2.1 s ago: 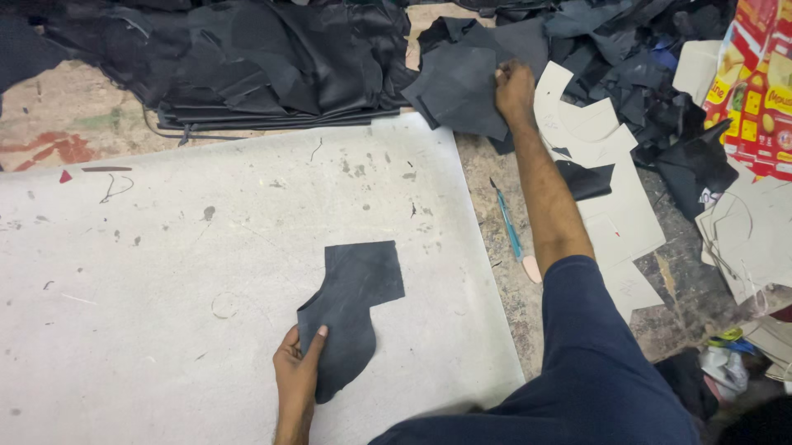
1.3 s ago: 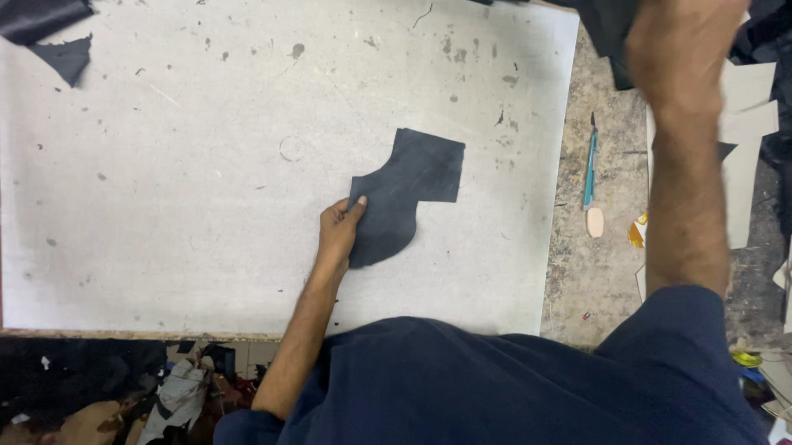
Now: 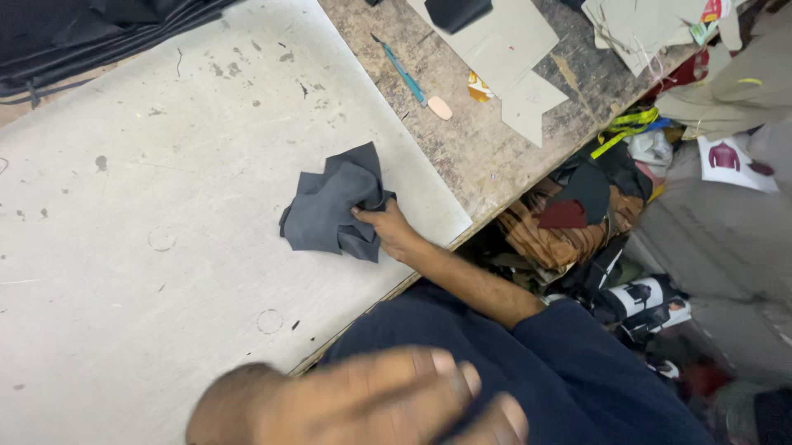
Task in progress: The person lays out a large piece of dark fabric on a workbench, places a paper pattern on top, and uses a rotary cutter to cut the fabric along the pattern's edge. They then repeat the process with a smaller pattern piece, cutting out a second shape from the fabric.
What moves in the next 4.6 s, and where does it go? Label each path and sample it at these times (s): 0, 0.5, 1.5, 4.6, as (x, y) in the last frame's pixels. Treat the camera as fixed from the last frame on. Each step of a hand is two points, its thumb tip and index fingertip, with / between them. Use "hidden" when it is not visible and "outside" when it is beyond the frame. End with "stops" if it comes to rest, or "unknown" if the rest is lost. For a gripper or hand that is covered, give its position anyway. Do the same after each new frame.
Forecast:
bunch of dark leather cut pieces: (334, 208) (398, 175) outside hidden
left hand: (482, 429)/(496, 415) (724, 303)/(755, 268) outside (441, 290)/(432, 291)
right hand: (350, 208)/(350, 194) (407, 177)/(394, 163) outside unknown

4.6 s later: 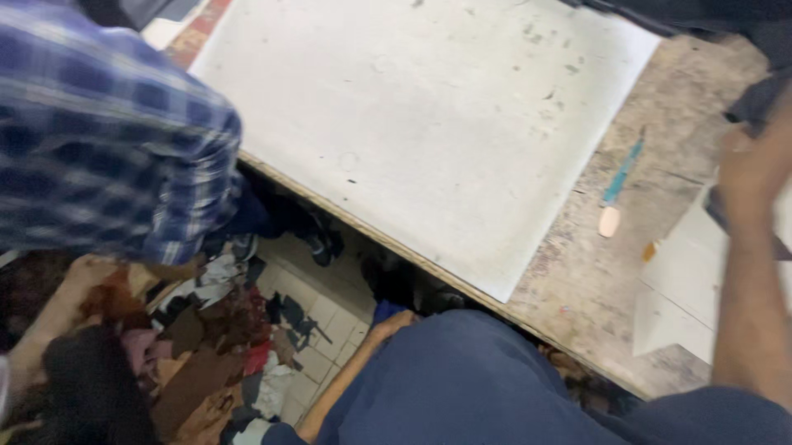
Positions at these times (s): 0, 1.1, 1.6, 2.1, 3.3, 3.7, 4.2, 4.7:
large dark leather hide: outside outside outside outside (381, 102) (387, 182) (381, 125) (348, 124)
left hand: (430, 318)/(427, 312) (353, 234)/(360, 233) (349, 114)/(359, 114) outside (286, 122)/(302, 113) (269, 73)/(279, 57) (356, 237)/(359, 211) (327, 191)/(362, 189)

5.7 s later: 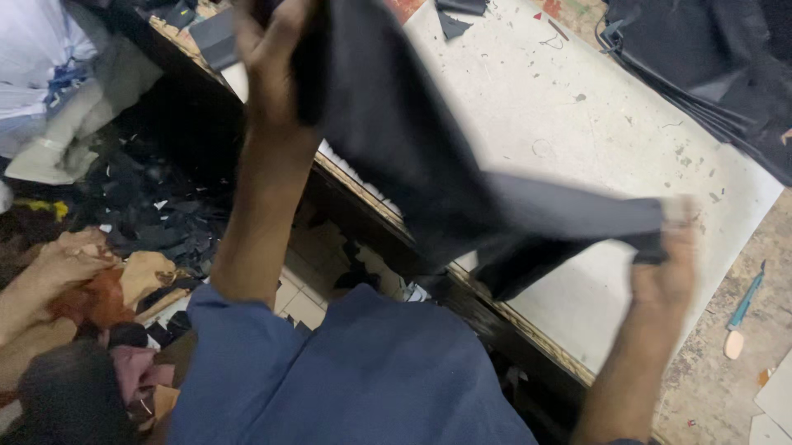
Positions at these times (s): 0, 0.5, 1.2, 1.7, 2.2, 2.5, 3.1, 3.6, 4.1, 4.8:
large dark leather hide: (452, 185) (592, 155) (514, 170) (511, 166) (521, 177) (534, 189) (547, 199) (547, 199) (547, 199) (515, 185)
left hand: (325, 27)/(312, 17) (487, 42)/(476, 9) (391, 100)/(384, 90) (354, 84)/(350, 77) (470, 240)/(509, 215) (518, 132)/(514, 96) (626, 382)/(655, 346) (385, 114)/(356, 83) (419, 77)/(400, 35) (420, 89)/(420, 76)
right hand: (668, 231)/(677, 204) (676, 305)/(712, 294) (582, 257)/(625, 248) (525, 194)/(583, 199) (356, 174)/(356, 130) (589, 222)/(619, 197) (652, 244)/(687, 224) (656, 246)/(686, 227) (498, 237)/(499, 197) (440, 194)/(421, 159)

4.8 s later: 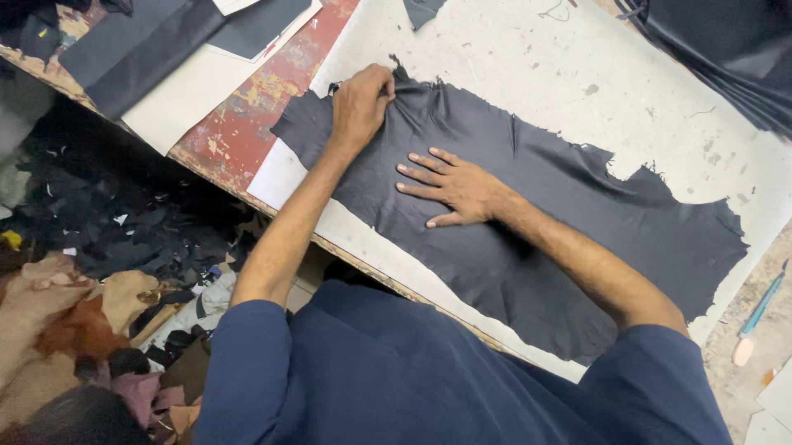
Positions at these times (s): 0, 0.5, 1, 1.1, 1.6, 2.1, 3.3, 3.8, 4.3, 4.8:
large dark leather hide: (514, 216) (508, 205) (503, 203) (503, 204) (509, 209) (519, 197) stops
large cream paper pattern: (204, 87) (204, 87) (204, 87) (204, 87) (204, 87) (204, 87) (292, 112) (291, 120) (275, 135) (253, 104)
long folded dark leather panel: (142, 52) (142, 52) (142, 52) (142, 52) (142, 52) (142, 52) (199, 78) (198, 70) (206, 71) (196, 42)
flat grey leather cutout: (262, 25) (262, 25) (262, 25) (262, 25) (262, 25) (262, 25) (316, 37) (337, 9) (311, 48) (296, 22)
left hand: (388, 92)/(386, 78) (387, 75)/(371, 69) (384, 41)/(372, 38) (380, 38)/(371, 36) (376, 37)/(367, 22) (181, 117)/(126, 114) (210, 126)/(201, 124) (214, 134)/(206, 129) (202, 158)/(194, 148) (168, 115)/(183, 113)
right hand: (427, 224)/(400, 183) (418, 152)/(443, 104) (321, 256)/(316, 192) (340, 269)/(325, 207) (456, 112)/(459, 70) (386, 193)/(383, 155) (295, 163)/(306, 170) outside outside (342, 175)/(334, 144)

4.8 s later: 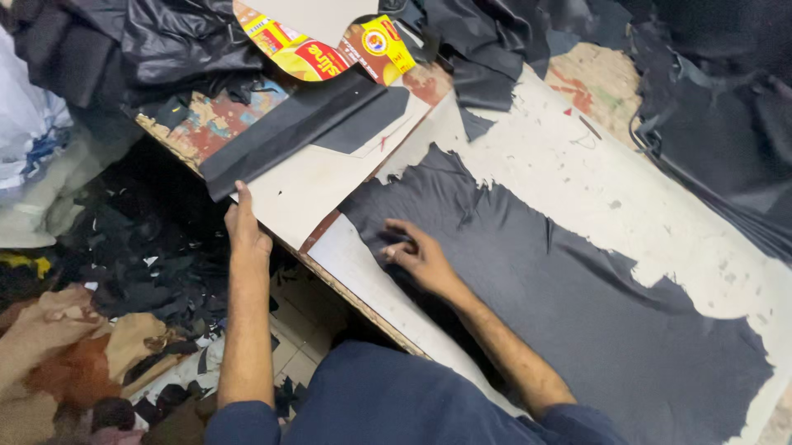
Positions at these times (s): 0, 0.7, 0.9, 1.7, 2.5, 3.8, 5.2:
large cream paper pattern: (322, 179) (513, 251) (578, 278) (573, 352) (508, 303) (500, 294) (511, 298)
long folded dark leather panel: (295, 130) (284, 176) stops
left hand: (249, 180)/(258, 179) (487, 332)/(492, 321) (562, 420)/(569, 396) (480, 232)/(463, 191) (391, 228)/(397, 216) (362, 220)/(378, 216) (375, 223)/(388, 215)
right hand: (390, 249)/(386, 221) (492, 389)/(476, 336) (586, 396)/(569, 368) outside/(687, 429) (571, 387)/(627, 375) (493, 404)/(494, 394) (550, 439)/(559, 417)

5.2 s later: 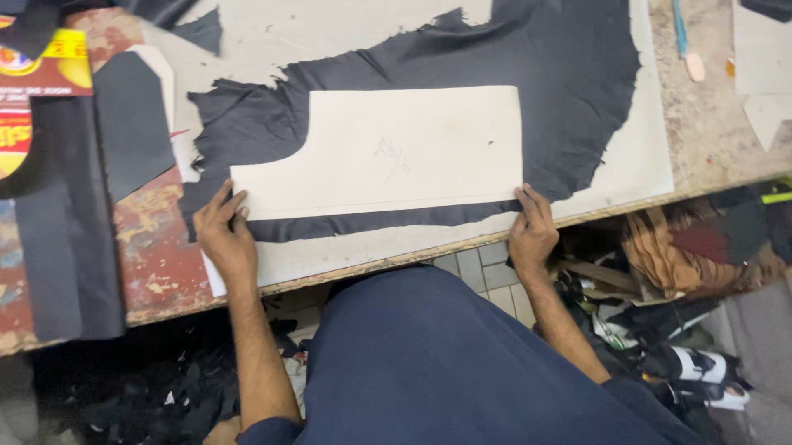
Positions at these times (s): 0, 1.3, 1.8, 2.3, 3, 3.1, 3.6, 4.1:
large cream paper pattern: (390, 155) (410, 152) stops
long folded dark leather panel: (68, 216) (73, 184) (288, 165) (304, 157) (312, 156) (312, 151) (316, 111) (376, 174)
left hand: (244, 210)/(245, 193) (86, 227)/(79, 229) (365, 135)/(350, 116) (365, 165)/(368, 150) (253, 139)/(246, 129) (242, 123)/(236, 115) (266, 104)/(269, 95) (380, 292)/(402, 289)
right hand: (528, 211)/(520, 190) (528, 184)/(529, 177) (485, 189)/(485, 170) (454, 181)/(450, 165) (493, 192)/(500, 170) (493, 194)/(507, 168) (494, 192)/(511, 165) (417, 176)/(428, 122)

